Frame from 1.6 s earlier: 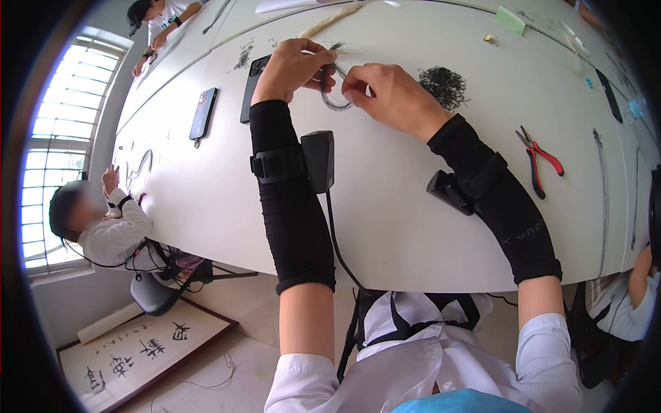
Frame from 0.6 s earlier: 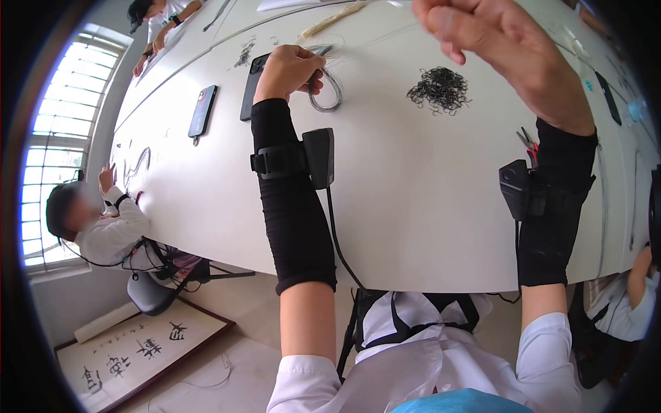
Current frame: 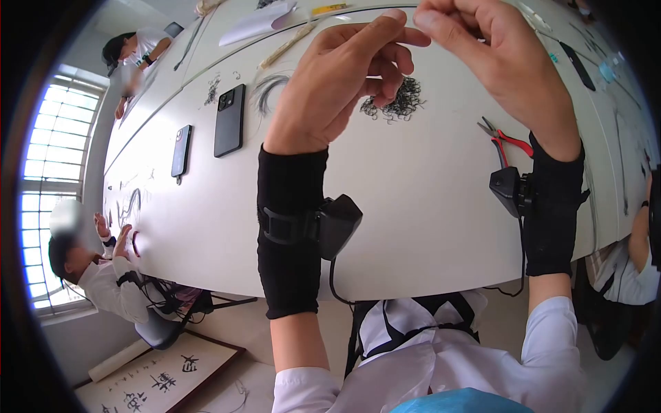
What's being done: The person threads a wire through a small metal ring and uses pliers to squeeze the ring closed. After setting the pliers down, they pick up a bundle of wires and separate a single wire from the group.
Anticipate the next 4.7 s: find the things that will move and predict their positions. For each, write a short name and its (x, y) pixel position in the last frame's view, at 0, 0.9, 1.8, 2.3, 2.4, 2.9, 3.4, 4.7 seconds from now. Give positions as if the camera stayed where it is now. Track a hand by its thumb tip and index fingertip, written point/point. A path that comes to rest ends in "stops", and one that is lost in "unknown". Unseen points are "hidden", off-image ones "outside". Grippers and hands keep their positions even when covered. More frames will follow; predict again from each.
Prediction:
single thin wire: (421, 29) (402, 29) (473, 98) (473, 107) (471, 107) (469, 108) (465, 106) (390, 59)
small dark metal hook ring: hidden hidden hidden (373, 86) (371, 87) (367, 83) (374, 83) (382, 77)
left hand: (401, 17)/(421, 47) (421, 45)/(410, 60) (381, 96)/(380, 88) (369, 90)/(368, 88) (367, 88)/(364, 87) (361, 86)/(367, 79) (368, 84)/(370, 80) (380, 77)/(379, 62)
right hand: (421, 23)/(424, 32) (414, 29)/(398, 27) (430, 11)/(447, 39) (416, 19)/(422, 44) (414, 22)/(423, 47) (409, 24)/(413, 48) (411, 34)/(400, 45) (394, 57)/(397, 60)

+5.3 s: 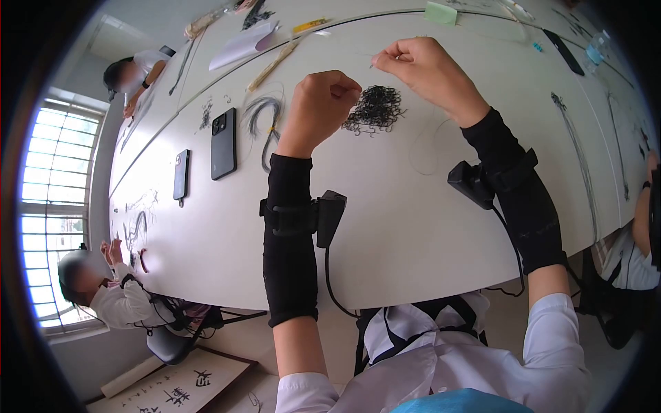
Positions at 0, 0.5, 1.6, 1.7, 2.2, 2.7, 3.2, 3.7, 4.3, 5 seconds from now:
single thin wire: (373, 62) (370, 65) (352, 50) (353, 51) (349, 51) (365, 51) (365, 52) (366, 66) (366, 65) (357, 75)
small dark metal hook ring: (360, 92) (368, 67) (354, 51) (354, 52) (350, 63) (365, 48) (365, 49) (371, 47) (370, 46) (357, 37)
left hand: (356, 92)/(354, 90) (365, 71)/(360, 72) (344, 51)/(350, 54) (344, 52)/(351, 54) (346, 48)/(350, 58) (365, 55)/(364, 65) (365, 55)/(363, 64) (318, 30)/(333, 36) (321, 38)/(338, 47) (351, 45)/(361, 50)
right hand: (375, 61)/(383, 66) (369, 63)/(379, 72) (359, 56)/(359, 61) (359, 58)/(359, 61) (356, 62)/(357, 68) (369, 43)/(363, 40) (369, 44)/(367, 45) (374, 40)/(371, 40) (375, 38)/(371, 40) (367, 41)/(364, 39)

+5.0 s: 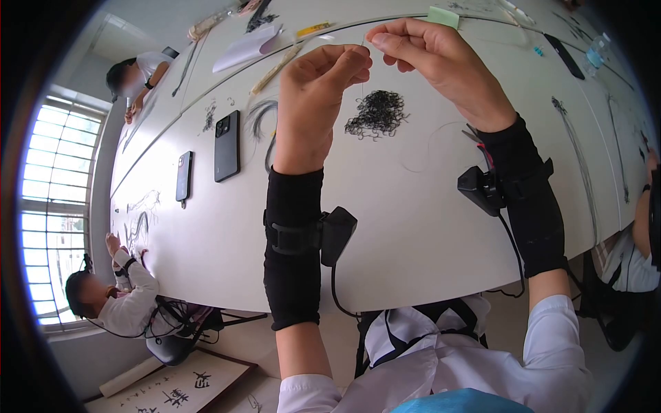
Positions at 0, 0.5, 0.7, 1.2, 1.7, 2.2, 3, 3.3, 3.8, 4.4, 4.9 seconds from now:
single thin wire: (364, 83) (343, 53) (345, 43) (388, 74) (372, 68) (367, 71) (368, 73) (361, 64) (369, 75) (364, 76) (367, 72)
small dark metal hook ring: (365, 43) (287, 34) (249, 72) (384, 77) (363, 69) (365, 68) (366, 72) (359, 73) (363, 76) (362, 73) (360, 70)
left hand: (358, 52)/(368, 56) (280, 45)/(300, 52) (249, 80)/(255, 83) (377, 89)/(375, 79) (353, 76)/(350, 71) (357, 74)/(351, 69) (357, 76)/(352, 71) (349, 77)/(341, 71) (352, 81)/(348, 74) (353, 79)/(348, 72) (346, 76)/(343, 64)
right hand: (375, 48)/(371, 46) (429, 4)/(400, 5) outside (393, 44)/(373, 43) (391, 43)/(380, 34) (367, 62)/(367, 65) (367, 58)/(371, 64) (368, 57)/(378, 62) (368, 70)/(386, 75) (364, 71)/(369, 79) (368, 65)/(372, 74)

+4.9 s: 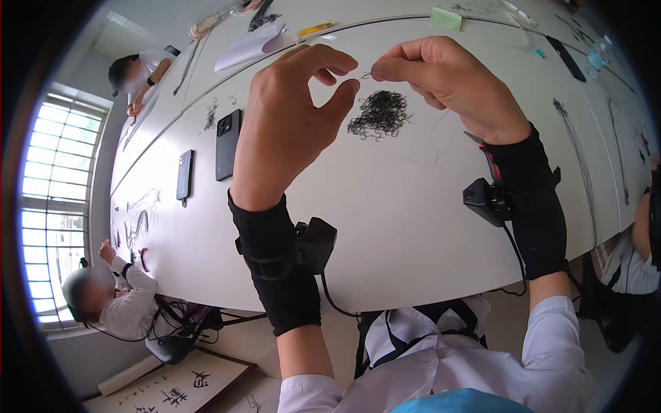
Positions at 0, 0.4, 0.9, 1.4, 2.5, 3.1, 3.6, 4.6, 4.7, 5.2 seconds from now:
single thin wire: (373, 78) (370, 73) (370, 72) (372, 71) (364, 55) (371, 54) (373, 55) stops
small dark metal hook ring: (366, 76) (369, 71) (369, 70) (371, 69) (358, 55) (365, 57) (372, 60) (375, 58) (380, 61) (378, 55)
left hand: (351, 83)/(349, 70) (363, 75)/(360, 69) (358, 73)/(358, 71) (362, 77)/(360, 69) (349, 66)/(345, 55) (358, 66)/(354, 62) (365, 69)/(361, 64) (368, 69)/(365, 61) (372, 72)/(368, 64) (371, 64)/(369, 50)
right hand: (374, 72)/(377, 81) (371, 68)/(377, 78) (375, 68)/(380, 77) (373, 66)/(375, 77) (372, 60)/(379, 58) (380, 53)/(386, 54) (381, 48)/(376, 47) (380, 48)/(380, 48) (383, 47)/(380, 47) (379, 48)/(374, 56)

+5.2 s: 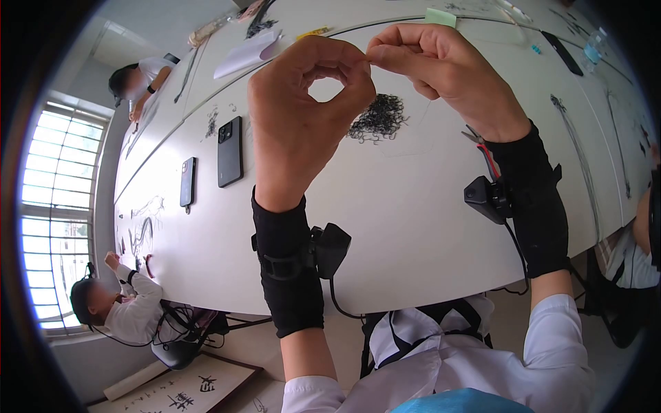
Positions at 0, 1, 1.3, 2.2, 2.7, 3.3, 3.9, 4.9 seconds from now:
single thin wire: (369, 60) (372, 49) (379, 49) (381, 51) (372, 57) (380, 53) (386, 50) (369, 54)
small dark metal hook ring: (370, 63) (373, 53) (382, 55) (385, 59) (371, 53) (379, 48) (389, 53) (367, 42)
left hand: (364, 72)/(360, 59) (363, 60)/(359, 54) (373, 63)/(368, 50) (375, 65)/(371, 54) (364, 59)/(359, 51) (369, 58)/(365, 50) (380, 63)/(376, 53) (357, 50)/(353, 46)
right hand: (370, 56)/(367, 63) (383, 39)/(391, 45) (384, 42)/(383, 45) (390, 42)/(390, 47) (378, 58)/(384, 57) (385, 54)/(387, 57) (391, 46)/(390, 55) (374, 62)/(378, 64)

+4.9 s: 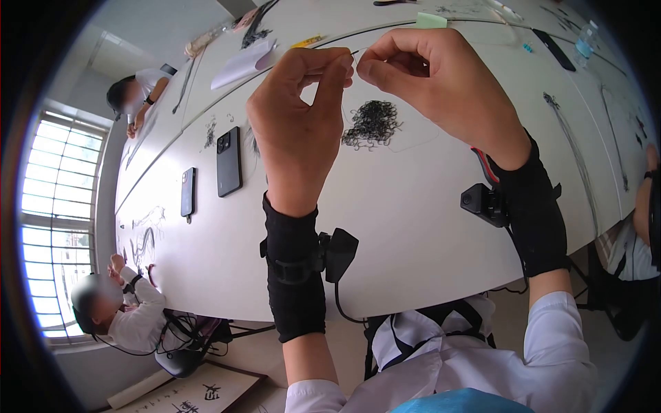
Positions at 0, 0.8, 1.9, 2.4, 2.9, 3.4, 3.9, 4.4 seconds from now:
single thin wire: (356, 64) (355, 63) (352, 89) (350, 66) (357, 62) (371, 64) (350, 55) (356, 88)
small dark metal hook ring: (354, 53) (356, 51) (350, 48) (347, 52) (354, 56) (379, 69) (346, 50) (355, 58)
left hand: (345, 61)/(341, 57) (347, 61)/(341, 52) (345, 59)/(341, 59) (341, 62)/(333, 58) (348, 68)/(343, 68) (368, 81)/(365, 74) (346, 61)/(338, 63) (352, 69)/(349, 66)
right hand: (362, 72)/(366, 73) (363, 64)/(362, 65) (362, 50)/(361, 63) (364, 66)/(367, 65) (364, 65)/(367, 70) (374, 55)/(371, 65) (358, 53)/(355, 57) (361, 59)/(362, 64)

